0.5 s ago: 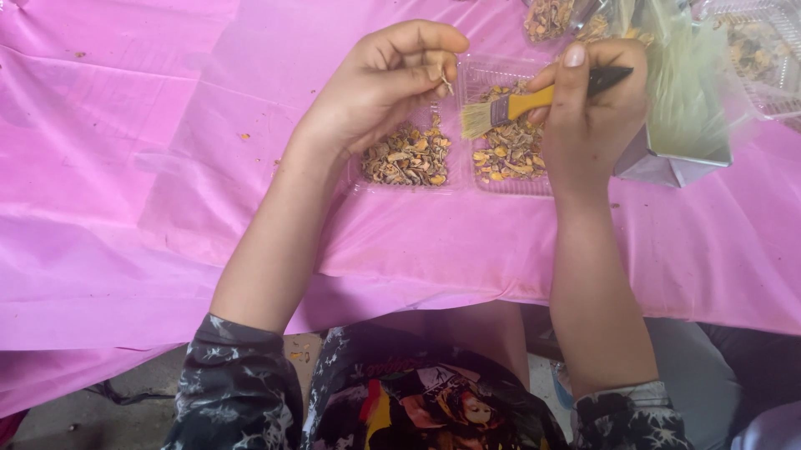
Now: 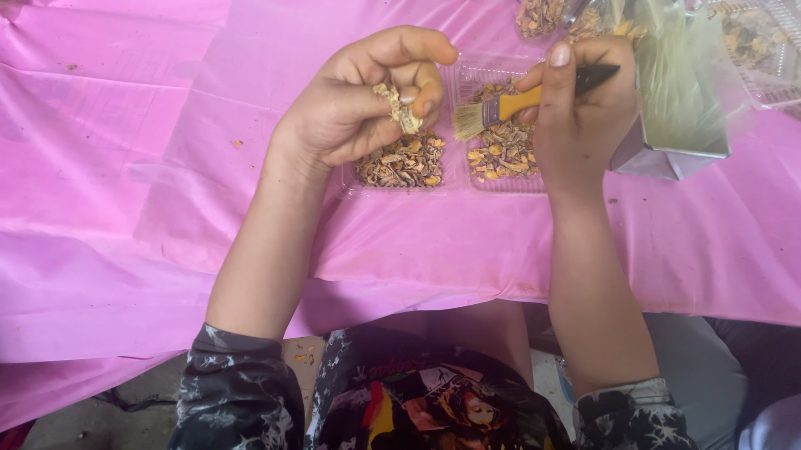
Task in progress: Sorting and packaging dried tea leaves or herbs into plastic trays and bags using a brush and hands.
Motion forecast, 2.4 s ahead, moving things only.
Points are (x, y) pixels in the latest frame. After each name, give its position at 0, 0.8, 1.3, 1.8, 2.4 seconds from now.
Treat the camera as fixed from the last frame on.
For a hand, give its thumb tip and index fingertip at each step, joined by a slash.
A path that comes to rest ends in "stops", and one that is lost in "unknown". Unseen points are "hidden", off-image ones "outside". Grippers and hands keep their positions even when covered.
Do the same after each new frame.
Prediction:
yellow and black handled brush: (531, 98) (527, 98) (526, 98) (543, 79) (513, 80)
small yellow dried herb piece: hidden hidden hidden (430, 128) (425, 80)
left hand: (406, 104)/(449, 55) (419, 134)/(450, 118) (402, 149)/(400, 154) (423, 136)/(424, 131) (414, 84)/(419, 77)
right hand: (564, 43)/(563, 64) (563, 41)/(563, 64) (559, 42)/(561, 65) (605, 50)/(602, 57) (561, 79)/(541, 68)

